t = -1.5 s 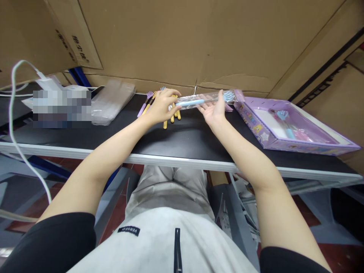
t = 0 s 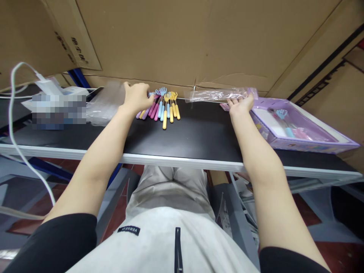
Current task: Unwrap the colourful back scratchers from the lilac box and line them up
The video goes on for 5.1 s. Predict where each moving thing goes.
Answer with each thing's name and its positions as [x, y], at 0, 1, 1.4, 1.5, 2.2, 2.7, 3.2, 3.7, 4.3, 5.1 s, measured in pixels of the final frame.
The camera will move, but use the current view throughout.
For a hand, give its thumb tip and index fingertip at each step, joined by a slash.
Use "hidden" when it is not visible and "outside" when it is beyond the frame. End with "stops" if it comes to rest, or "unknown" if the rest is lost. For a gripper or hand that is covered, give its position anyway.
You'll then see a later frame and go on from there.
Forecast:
clear plastic sleeve: [221, 96] [201, 133] [192, 136] [188, 136] [176, 136] [158, 135] [156, 134] [157, 134] [160, 135] [163, 123]
small lilac label card: [251, 94] [191, 99] [185, 98] [184, 99] [183, 101] [181, 103] [181, 103] [178, 102] [181, 102] [209, 105]
left hand: [155, 96]/[152, 98] [187, 107]/[184, 100] [186, 107]/[181, 101] [185, 106]/[180, 100] [178, 105]/[178, 101] [174, 106]/[171, 99] [174, 106]/[169, 99] [173, 100]/[166, 96] [170, 104]/[166, 97] [158, 94]/[154, 90]
right hand: [250, 93]/[241, 90] [194, 94]/[202, 98] [186, 96]/[192, 100] [184, 96]/[189, 101] [188, 99]/[188, 98] [185, 101]/[190, 102] [185, 101]/[188, 103] [180, 104]/[185, 106] [184, 103]/[186, 105] unknown

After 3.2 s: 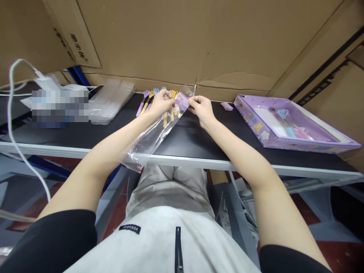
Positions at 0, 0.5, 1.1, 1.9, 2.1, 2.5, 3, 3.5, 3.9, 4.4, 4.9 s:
clear plastic sleeve: [156, 133] [158, 133] [161, 134] [163, 122] [164, 123] [161, 119] [185, 96] [190, 70] [109, 68] [112, 89] [112, 91]
small lilac label card: [181, 102] [178, 100] [181, 101] [210, 104] [216, 105] [227, 106] stops
left hand: [174, 104]/[169, 97] [173, 99]/[166, 95] [171, 103]/[167, 95] [158, 93]/[155, 89] [159, 96]/[155, 88] [166, 99]/[165, 90] [184, 116]/[184, 91] [178, 101]/[178, 82] [131, 83]/[118, 75] [130, 95]/[111, 91] [120, 98]/[97, 92]

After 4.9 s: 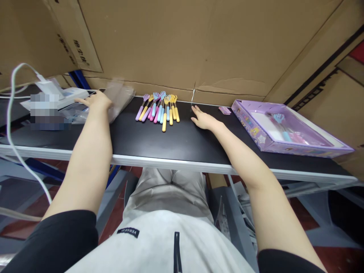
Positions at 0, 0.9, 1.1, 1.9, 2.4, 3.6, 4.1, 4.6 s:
clear plastic sleeve: [112, 94] [112, 95] [112, 95] [113, 93] [113, 93] [108, 101] stops
light blue back scratcher: [283, 127] [283, 127] [283, 127] [283, 127] [283, 127] [283, 127] [276, 123] [248, 115]
clear plastic sleeve: [282, 127] [282, 127] [282, 127] [282, 127] [282, 127] [282, 127] [274, 121] [248, 114]
small lilac label card: hidden hidden hidden hidden hidden hidden [263, 109] [253, 104]
left hand: [120, 102]/[98, 95] [114, 100]/[103, 95] [111, 102]/[103, 96] [127, 105]/[113, 101] [118, 101]/[114, 98] [149, 94]/[154, 92] [155, 97]/[159, 95] [167, 100]/[173, 97]
right hand: [192, 119]/[192, 107] [192, 119]/[191, 108] [192, 119]/[191, 109] [192, 119]/[191, 109] [192, 119]/[191, 109] [275, 128]/[284, 129] [272, 121]/[284, 113] unknown

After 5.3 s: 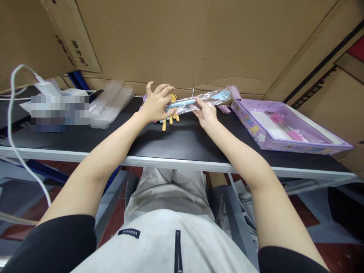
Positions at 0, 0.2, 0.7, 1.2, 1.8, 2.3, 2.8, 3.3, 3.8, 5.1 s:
light blue back scratcher: [199, 100] [199, 100] [198, 100] [192, 97] [163, 85] [155, 91] [154, 91] [154, 98] stops
clear plastic sleeve: [204, 100] [204, 101] [203, 100] [199, 99] [233, 99] [225, 97] [224, 97] [223, 97] [221, 99] [173, 106]
small lilac label card: [234, 93] [234, 93] [234, 95] [234, 96] [262, 103] [256, 99] [254, 98] [254, 97] [251, 97] [203, 100]
left hand: [175, 109]/[172, 106] [174, 110]/[173, 104] [171, 105]/[174, 103] [166, 99]/[170, 97] [161, 95]/[151, 93] [160, 90]/[156, 89] [158, 89]/[158, 86] [156, 99]/[154, 97] [160, 112]/[156, 101] [177, 109]/[183, 101]
right hand: [194, 95]/[199, 99] [194, 94]/[199, 98] [198, 90]/[201, 98] [221, 82]/[216, 93] [255, 95]/[250, 93] [250, 92]/[247, 92] [249, 91]/[245, 91] [248, 89]/[244, 90] [245, 89]/[241, 90] [192, 93]/[194, 98]

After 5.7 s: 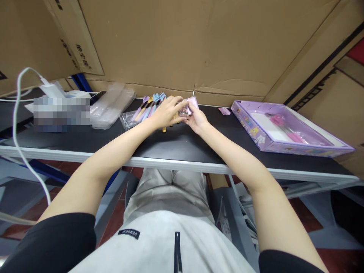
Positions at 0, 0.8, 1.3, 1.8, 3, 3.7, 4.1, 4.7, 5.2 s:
clear plastic sleeve: [156, 113] [155, 110] [156, 109] [156, 107] [151, 102] stops
small lilac label card: [192, 104] [186, 102] [186, 101] [185, 102] [224, 102] [223, 110] stops
left hand: [183, 116]/[188, 103] [182, 112]/[181, 103] [181, 111]/[180, 104] [180, 110]/[179, 104] [173, 101]/[171, 97] [172, 101]/[171, 98] stops
right hand: [184, 96]/[184, 104] [189, 99]/[200, 104] [192, 105]/[193, 103] [188, 100]/[190, 103] [228, 105]/[225, 101] [224, 110]/[225, 110] [220, 112]/[227, 111] [222, 111]/[228, 109] [219, 110]/[228, 106]

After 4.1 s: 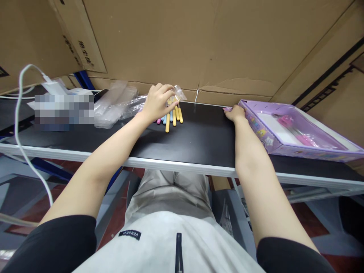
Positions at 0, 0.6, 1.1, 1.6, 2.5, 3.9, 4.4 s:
clear plastic sleeve: [154, 103] [154, 103] [153, 103] [155, 109] [178, 101] [115, 101] [114, 102]
left hand: [176, 102]/[175, 98] [176, 103]/[175, 100] [176, 103]/[175, 99] [180, 108]/[180, 94] [175, 112]/[190, 103] [144, 108]/[129, 98] [147, 106]/[126, 99]
right hand: [224, 112]/[232, 111] [226, 111]/[233, 108] [224, 110]/[233, 106] [180, 90]/[184, 100] [202, 94]/[208, 97] [202, 88]/[207, 98] [201, 90]/[206, 99]

